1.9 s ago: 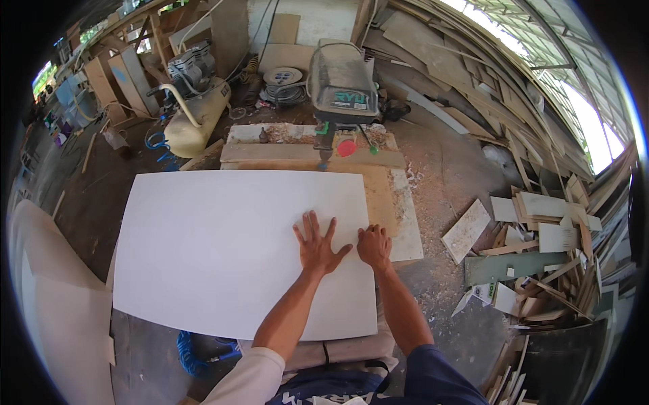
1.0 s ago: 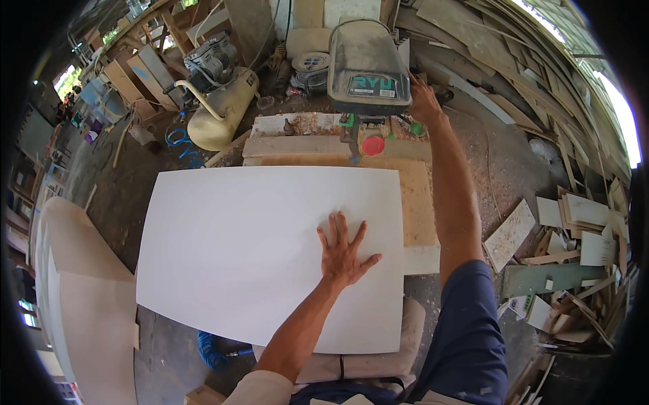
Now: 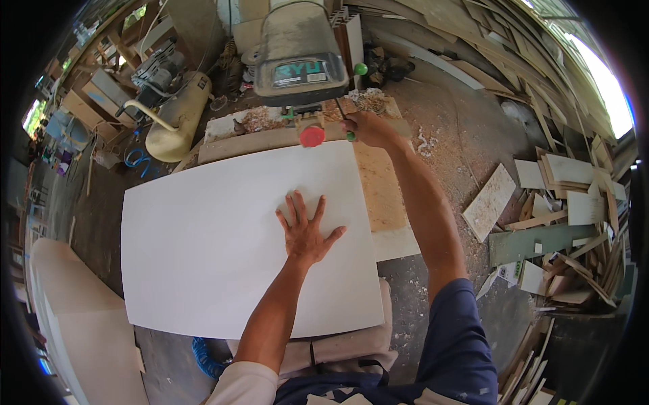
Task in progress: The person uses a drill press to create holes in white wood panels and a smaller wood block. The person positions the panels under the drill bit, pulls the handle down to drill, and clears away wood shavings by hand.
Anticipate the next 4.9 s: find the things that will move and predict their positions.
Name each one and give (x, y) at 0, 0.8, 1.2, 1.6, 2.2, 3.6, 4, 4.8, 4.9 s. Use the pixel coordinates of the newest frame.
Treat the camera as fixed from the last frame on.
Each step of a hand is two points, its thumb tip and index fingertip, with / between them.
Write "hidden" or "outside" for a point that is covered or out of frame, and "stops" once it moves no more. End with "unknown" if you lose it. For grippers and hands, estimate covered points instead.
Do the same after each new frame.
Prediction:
large white wood panel: (248, 249) (259, 237) (263, 238) (259, 233) (263, 233) (245, 239) hidden hidden hidden
drill press feed handle with green knobs: (345, 113) (318, 104) (315, 94) (327, 99) (320, 100) (344, 121) (344, 126) stops
right hand: (341, 121)/(349, 129) (327, 120)/(331, 121) (327, 116)/(330, 114) (334, 111)/(333, 100) (335, 95)/(333, 92) (360, 44)/(354, 53) (367, 49)/(359, 53) (372, 49)/(360, 59) (372, 50)/(359, 60)

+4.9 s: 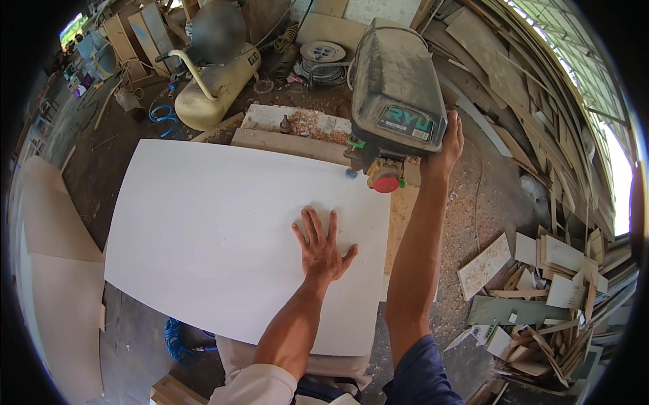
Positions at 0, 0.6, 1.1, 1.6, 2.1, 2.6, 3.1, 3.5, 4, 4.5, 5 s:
right hand: (457, 113)/(443, 116) (459, 115)/(444, 117) (460, 118)/(445, 118) (459, 120)/(446, 118) (460, 122)/(446, 120) (459, 124)/(447, 118) (459, 125)/(448, 118) (458, 127)/(447, 118) (457, 128)/(447, 119) (457, 129)/(448, 120) (455, 136)/(445, 127)

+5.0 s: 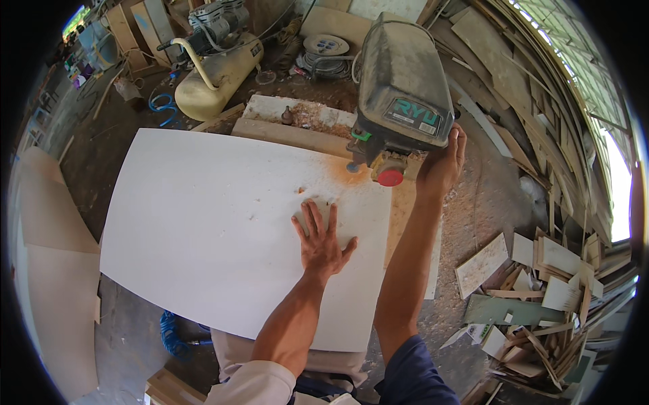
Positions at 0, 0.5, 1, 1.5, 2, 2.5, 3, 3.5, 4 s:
right hand: (460, 133)/(449, 123) (459, 130)/(448, 123) (462, 136)/(452, 130) (461, 142)/(452, 133) (458, 146)/(450, 137) (456, 149)/(450, 141) (455, 152)/(449, 143) (454, 155)/(448, 146) (453, 157)/(447, 148)

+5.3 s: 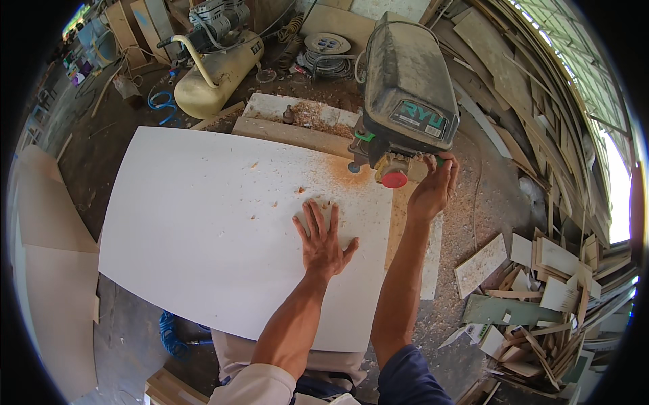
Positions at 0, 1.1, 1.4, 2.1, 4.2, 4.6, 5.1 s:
drill press feed handle with green knobs: (438, 159) (435, 163) (435, 163) (433, 164) (419, 174) (433, 159) (425, 157)
right hand: (451, 164)/(443, 155) (448, 169)/(440, 158) (447, 169)/(437, 158) (442, 171)/(434, 159) (464, 97)/(450, 95) (444, 153)/(434, 151) (425, 153)/(423, 161)

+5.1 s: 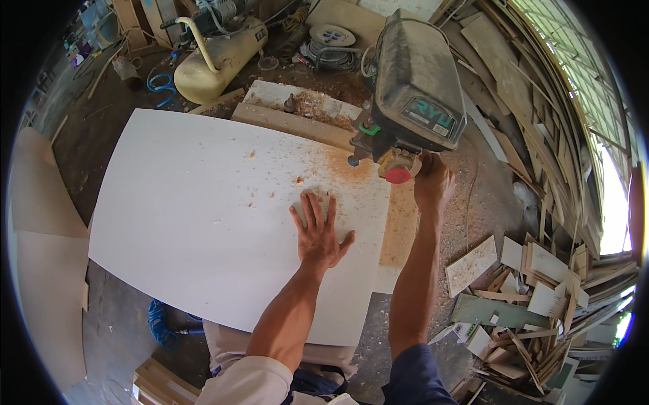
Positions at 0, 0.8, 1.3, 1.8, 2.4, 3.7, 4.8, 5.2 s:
drill press feed handle with green knobs: (426, 156) (426, 157) (425, 157) (425, 156) (450, 152) (425, 156) (426, 158) (427, 165)
right hand: (427, 152)/(424, 160) (426, 154)/(423, 160) (425, 154)/(422, 160) (425, 155)/(422, 161) (442, 140)/(445, 137) (424, 155)/(421, 159) (424, 160)/(427, 153) (423, 170)/(424, 161)

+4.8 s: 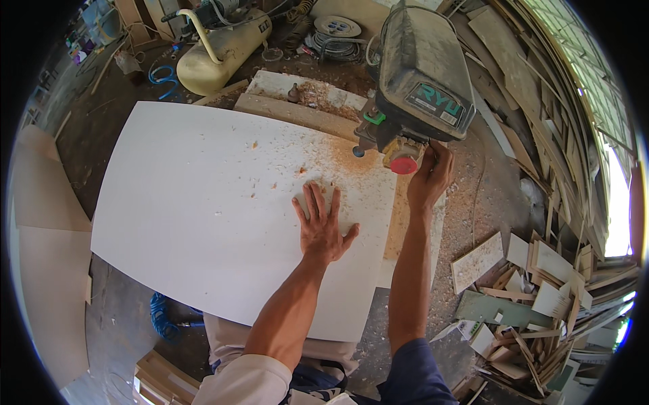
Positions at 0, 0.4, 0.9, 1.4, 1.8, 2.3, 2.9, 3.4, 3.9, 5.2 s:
drill press feed handle with green knobs: (432, 149) (433, 156) (433, 158) (431, 157) (431, 158) (433, 157) (433, 157) (420, 161) (445, 148) (445, 148)
right hand: (431, 151)/(433, 144) (429, 162)/(430, 152) (426, 169)/(426, 155) (427, 168)/(424, 155) (428, 169)/(425, 154) (429, 169)/(428, 154) (429, 167)/(428, 152) (470, 99)/(459, 91) (418, 145)/(420, 136) (377, 146)/(390, 132)

